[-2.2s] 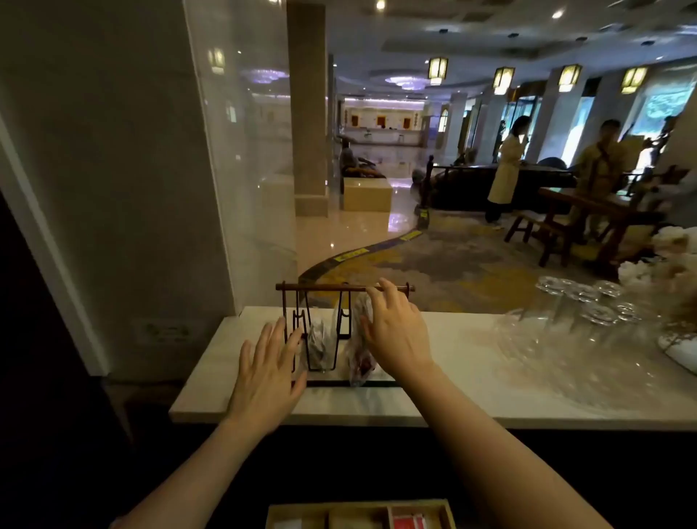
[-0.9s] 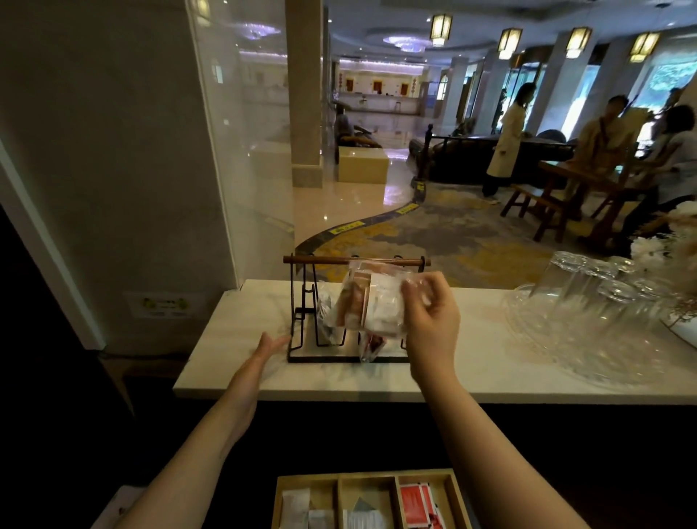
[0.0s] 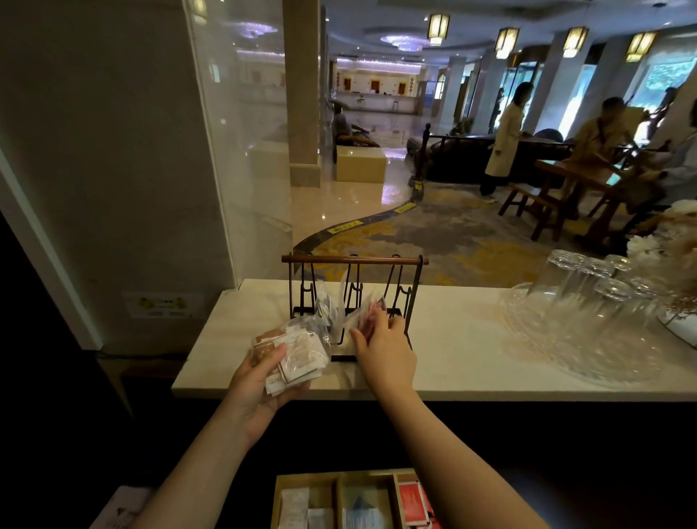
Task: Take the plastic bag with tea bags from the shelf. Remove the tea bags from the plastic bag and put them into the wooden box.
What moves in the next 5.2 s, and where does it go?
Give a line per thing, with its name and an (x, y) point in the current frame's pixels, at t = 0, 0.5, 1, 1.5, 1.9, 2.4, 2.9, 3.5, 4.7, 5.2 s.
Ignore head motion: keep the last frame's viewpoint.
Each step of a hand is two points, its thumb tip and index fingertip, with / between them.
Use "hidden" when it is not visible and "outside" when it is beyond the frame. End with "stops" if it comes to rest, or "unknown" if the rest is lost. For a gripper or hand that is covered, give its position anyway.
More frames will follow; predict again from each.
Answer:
clear plastic bag of brown and white tea bags: (292, 356) (297, 357) (312, 357) (318, 381) (259, 398) (248, 401) (281, 402) (352, 462) outside outside
clear zip bag for red tea bags: (365, 317) (374, 306) (395, 299) (312, 344) (274, 349) (257, 354) (289, 356) (333, 433) outside outside
clear zip bag for green tea bags: (328, 309) (328, 309) (328, 309) (328, 309) (330, 307) (331, 307) (348, 287) (347, 384) outside outside
bunch of green and white tea bags: (328, 314) (328, 314) (328, 314) (327, 314) (326, 314) (325, 314) (338, 320) (338, 406) outside outside
bunch of red tea bags: (367, 324) (380, 316) (396, 307) (311, 353) (279, 357) (260, 361) (292, 363) (333, 439) outside outside
left hand: (289, 347)/(291, 335) (289, 351)/(293, 339) (298, 343)/(308, 340) (312, 350)/(316, 338) (257, 353)/(268, 348) (245, 352)/(263, 348) (271, 353)/(288, 351) (315, 386)/(336, 400) outside outside
right hand: (354, 324)/(377, 304) (372, 333)/(374, 303) (430, 297)/(420, 298) (337, 333)/(335, 330) (341, 308)/(345, 302) (338, 296)/(338, 306) (390, 231)/(378, 224) (360, 314)/(372, 297) outside outside

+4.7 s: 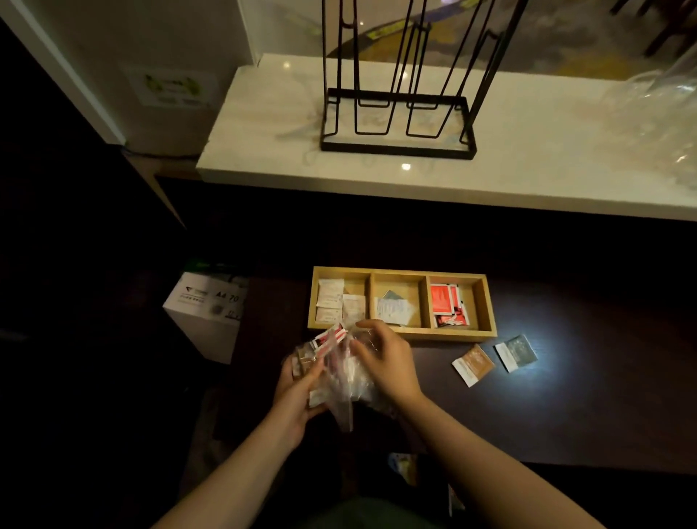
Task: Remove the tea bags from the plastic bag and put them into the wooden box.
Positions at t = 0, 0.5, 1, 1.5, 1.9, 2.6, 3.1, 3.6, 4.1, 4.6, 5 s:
clear plastic bag of brown and white tea bags: (310, 371) (322, 365) (327, 363) (349, 346) stops
clear zip bag for red tea bags: (332, 365) (384, 390) stops
clear zip bag for green tea bags: (357, 376) (411, 370) (420, 372) (415, 362) (409, 363) (405, 380) (434, 317) (426, 344) (403, 366) (395, 367) (395, 376)
bunch of green and white tea bags: (365, 384) (410, 384) (420, 388) (421, 382) (419, 385) (410, 400) (402, 340) (384, 348) (399, 378) (390, 381) (391, 390)
bunch of red tea bags: (330, 344) (397, 367) stops
left hand: (329, 358)/(314, 347) (317, 355)/(294, 340) (304, 333)/(287, 322) (405, 331)/(411, 338) (399, 348)/(401, 351) (402, 338)/(407, 340) (391, 301)/(420, 317) (385, 338)/(386, 304) (405, 331)/(405, 346) (398, 344)/(395, 352) (398, 347)/(395, 355)
right hand: (352, 342)/(354, 327) (416, 338)/(418, 331) (427, 334)/(426, 333) (420, 325)/(419, 315) (414, 325)/(423, 322) (391, 352)/(392, 330) (475, 279)/(461, 278) (478, 322)/(466, 322) (393, 345)/(394, 345) (400, 361)/(398, 350) (384, 367)/(395, 354)

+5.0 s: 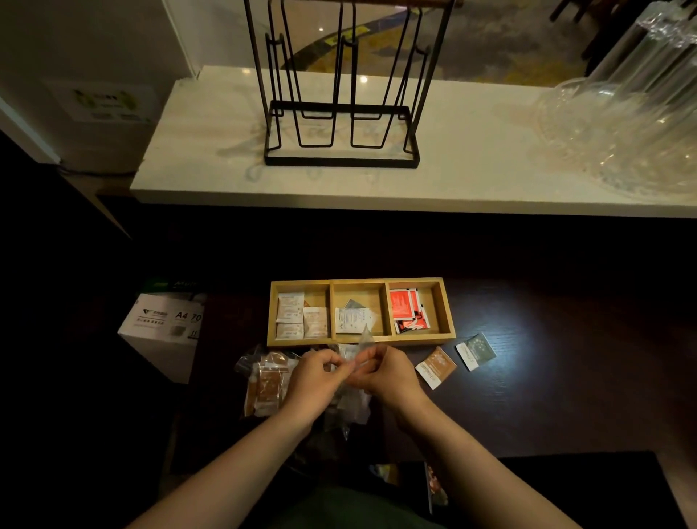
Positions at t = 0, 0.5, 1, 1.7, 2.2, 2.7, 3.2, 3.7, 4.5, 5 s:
clear zip bag for green tea bags: (352, 390) (354, 392) (358, 385) (358, 380) (364, 371) (353, 379) (339, 329) (319, 304) (323, 296) (328, 292)
bunch of green and white tea bags: (352, 404) (355, 405) (362, 405) (357, 390) (361, 390) (355, 382) (324, 348) (317, 307) (346, 302) (355, 305)
left hand: (356, 360)/(354, 367) (345, 363)/(352, 365) (351, 352)/(356, 368) (333, 355)/(324, 369) (349, 336)/(346, 336) (321, 348)/(326, 353) (298, 326)/(314, 331) (268, 278)/(267, 307) (299, 252)/(282, 278) (311, 246)/(298, 268)
right hand: (344, 381)/(354, 366) (348, 377)/(351, 370) (354, 366)/(351, 370) (397, 349)/(395, 352) (396, 326)/(392, 316) (355, 336)/(358, 336) (379, 293)/(371, 269) (377, 284)/(377, 279) (382, 294)/(378, 289) (383, 296)/(378, 286)

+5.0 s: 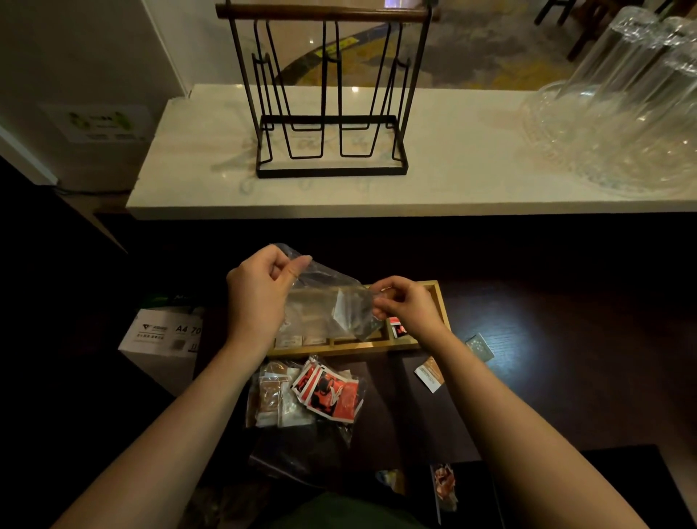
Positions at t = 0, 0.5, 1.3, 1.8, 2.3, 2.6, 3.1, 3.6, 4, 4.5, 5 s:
clear zip bag for red tea bags: (319, 411) (319, 411) (319, 411) (319, 411) (319, 411) (319, 411) (328, 404) (343, 382) (326, 317) (333, 353) (342, 360)
clear zip bag for green tea bags: (323, 300) (328, 295) (333, 284) (343, 294) (438, 272) (476, 286) (467, 306) (467, 296) stops
bunch of red tea bags: (328, 393) (328, 393) (328, 393) (328, 393) (328, 393) (328, 393) (340, 393) (340, 360) (300, 308) (319, 355) (340, 376)
left hand: (304, 255)/(292, 277) (311, 254)/(295, 275) (303, 242)/(300, 255) (290, 271)/(301, 265) (296, 288)/(299, 275) (315, 330)/(319, 324) (335, 413)/(339, 362) (346, 385)/(329, 342) (319, 311)/(287, 313) (331, 336)/(312, 343) (335, 338)/(344, 345)
right hand: (378, 301)/(373, 291) (378, 308)/(376, 291) (387, 287)/(373, 292) (393, 296)/(383, 302) (460, 306)/(467, 298) (480, 325)/(497, 329) (471, 338)/(485, 342) (466, 316)/(468, 311) (373, 293)/(351, 313) (334, 328)/(332, 327) (331, 364)/(333, 353)

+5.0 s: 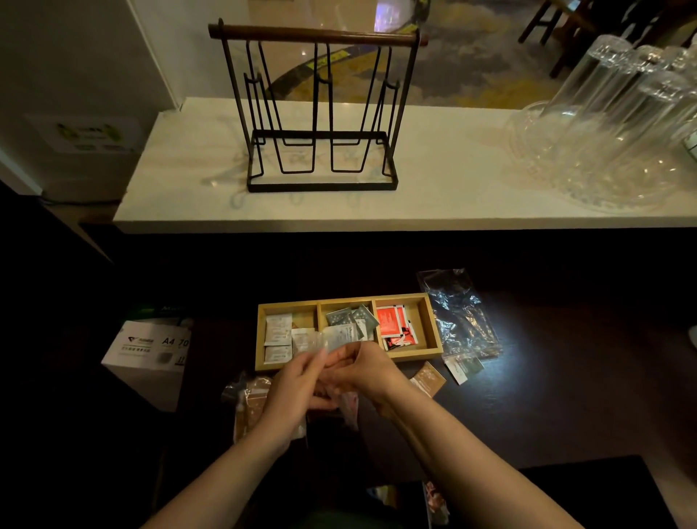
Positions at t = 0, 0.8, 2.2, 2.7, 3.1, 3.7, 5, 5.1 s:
clear zip bag for red tea bags: (332, 376) (337, 385) (347, 374) (339, 382) (332, 385) (340, 329) (373, 310) (377, 308)
bunch of red tea bags: (330, 393) (328, 389) (342, 390) (338, 393) (334, 389) (321, 342) (376, 318) (378, 316)
left hand: (325, 353)/(335, 359) (321, 349)/(325, 362) (325, 335)/(313, 346) (327, 335)/(323, 352) (295, 345)/(301, 356) (294, 341)/(305, 351) (336, 289)/(334, 302) (344, 288)/(341, 300)
right hand: (321, 379)/(323, 368) (327, 360)/(326, 363) (389, 338)/(380, 330) (322, 359)/(332, 320) (331, 351)/(325, 346) (363, 298)/(372, 292) (422, 310)/(421, 308) (424, 310)/(422, 307)

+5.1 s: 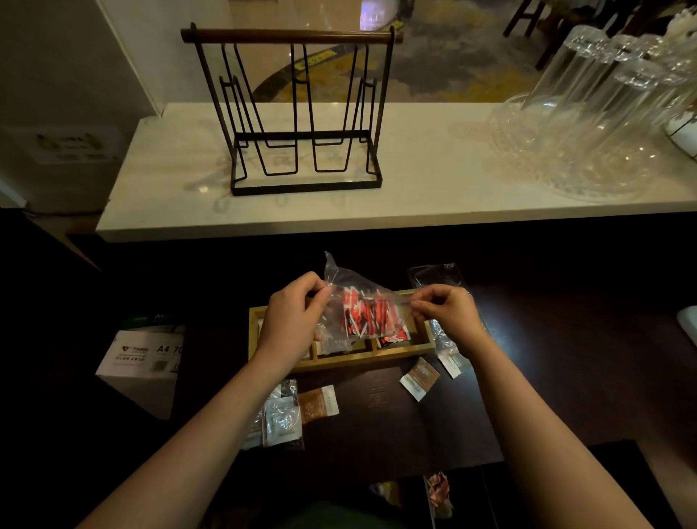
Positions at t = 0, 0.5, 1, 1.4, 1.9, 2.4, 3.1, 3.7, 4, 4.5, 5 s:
clear plastic bag of brown and white tea bags: (272, 418) (272, 418) (272, 418) (272, 418) (272, 418) (272, 418) (272, 418) (265, 414) (270, 414) (276, 384) (302, 371)
clear zip bag for red tea bags: (364, 307) (376, 307) (378, 308) (384, 303) (393, 297) (388, 297) (442, 304) (452, 303) (450, 299) stops
bunch of red tea bags: (368, 314) (379, 318) (392, 322) (397, 319) (400, 320) (407, 323) (396, 321) stops
left hand: (331, 288)/(329, 300) (351, 283)/(346, 299) (358, 281)/(354, 295) (360, 276)/(357, 290) (381, 279)/(380, 292) (368, 274)/(366, 286) (334, 323)/(329, 329) (266, 403)/(220, 398) (273, 408)/(269, 398) (287, 368)/(278, 343) (303, 374)/(312, 326)
right hand: (414, 306)/(412, 304) (418, 314)/(415, 310) (420, 318)/(416, 313) (424, 312)/(420, 308) (425, 310)/(422, 305) (425, 315)/(423, 308) (480, 304)/(487, 292) (458, 347)/(465, 332) (466, 349)/(461, 328) (424, 315)/(418, 305) (335, 297)/(313, 308)

